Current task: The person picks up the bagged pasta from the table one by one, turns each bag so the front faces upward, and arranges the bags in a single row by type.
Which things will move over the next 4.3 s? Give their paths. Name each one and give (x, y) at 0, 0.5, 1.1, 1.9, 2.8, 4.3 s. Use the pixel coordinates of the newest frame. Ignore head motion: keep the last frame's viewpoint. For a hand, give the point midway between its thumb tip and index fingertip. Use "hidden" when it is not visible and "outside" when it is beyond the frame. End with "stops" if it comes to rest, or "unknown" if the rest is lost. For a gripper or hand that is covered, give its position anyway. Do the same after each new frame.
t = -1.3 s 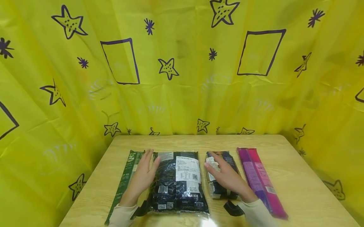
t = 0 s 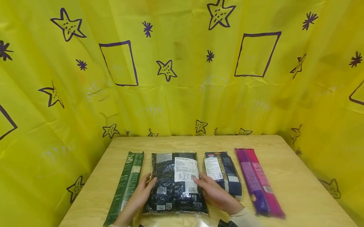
large black pasta bag: (175, 182) (175, 182) (175, 181) (175, 181) (176, 180) (189, 177)
right hand: (200, 175) (200, 176) (194, 177) (195, 174) (201, 172) (211, 166)

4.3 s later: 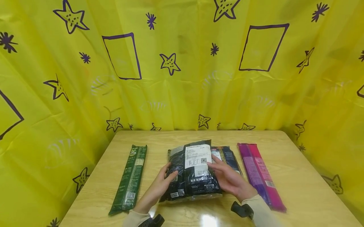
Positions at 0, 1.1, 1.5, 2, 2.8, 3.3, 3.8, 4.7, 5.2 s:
large black pasta bag: (191, 171) (198, 168) (202, 168) (197, 167) (183, 166) (178, 165) (173, 165) (169, 165) (166, 166)
left hand: (176, 166) (180, 165) (185, 166) (182, 167) (176, 169) (166, 162) (165, 152) (157, 156) (153, 157)
right hand: (213, 160) (215, 153) (217, 151) (209, 150) (187, 156) (178, 162) (177, 164) (191, 171) (187, 172)

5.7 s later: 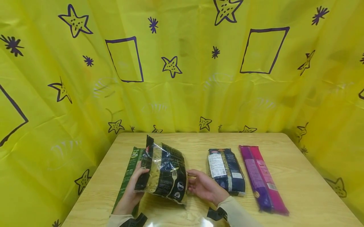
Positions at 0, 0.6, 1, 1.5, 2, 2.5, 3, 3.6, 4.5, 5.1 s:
large black pasta bag: (164, 172) (167, 173) (168, 174) (173, 174) (174, 175) stops
right hand: (188, 172) (191, 173) (193, 171) (200, 169) (201, 167) (204, 167) (202, 168) (202, 169) (207, 160) (226, 139)

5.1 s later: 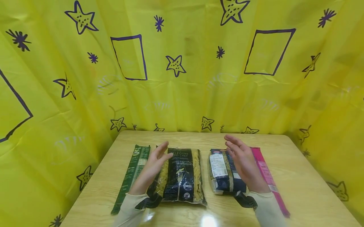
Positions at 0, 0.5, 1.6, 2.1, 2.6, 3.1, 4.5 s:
left hand: (172, 147) (198, 146) (212, 159) (219, 163) (221, 166) stops
right hand: (229, 139) (239, 137) (241, 149) (240, 153) (241, 155) (240, 156) (241, 153)

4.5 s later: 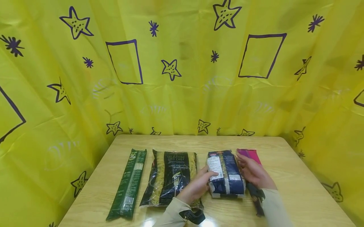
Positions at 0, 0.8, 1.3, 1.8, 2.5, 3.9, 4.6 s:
small blue Agnesi pasta bag: (226, 173) (230, 171) (231, 171) (228, 170) (222, 170) (217, 170) (217, 170)
left hand: (216, 170) (221, 172) (223, 173) (221, 171) (219, 171) (215, 166) (215, 166)
right hand: (237, 155) (242, 152) (240, 151) (237, 151) (231, 151) (232, 154) (226, 159)

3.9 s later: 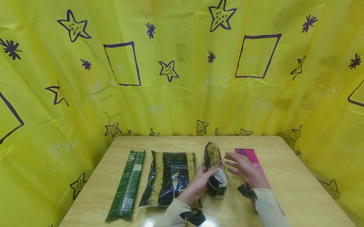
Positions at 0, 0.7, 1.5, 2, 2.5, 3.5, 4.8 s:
right hand: (230, 154) (224, 159) (225, 159) (222, 162) (225, 159) (227, 158) (231, 157)

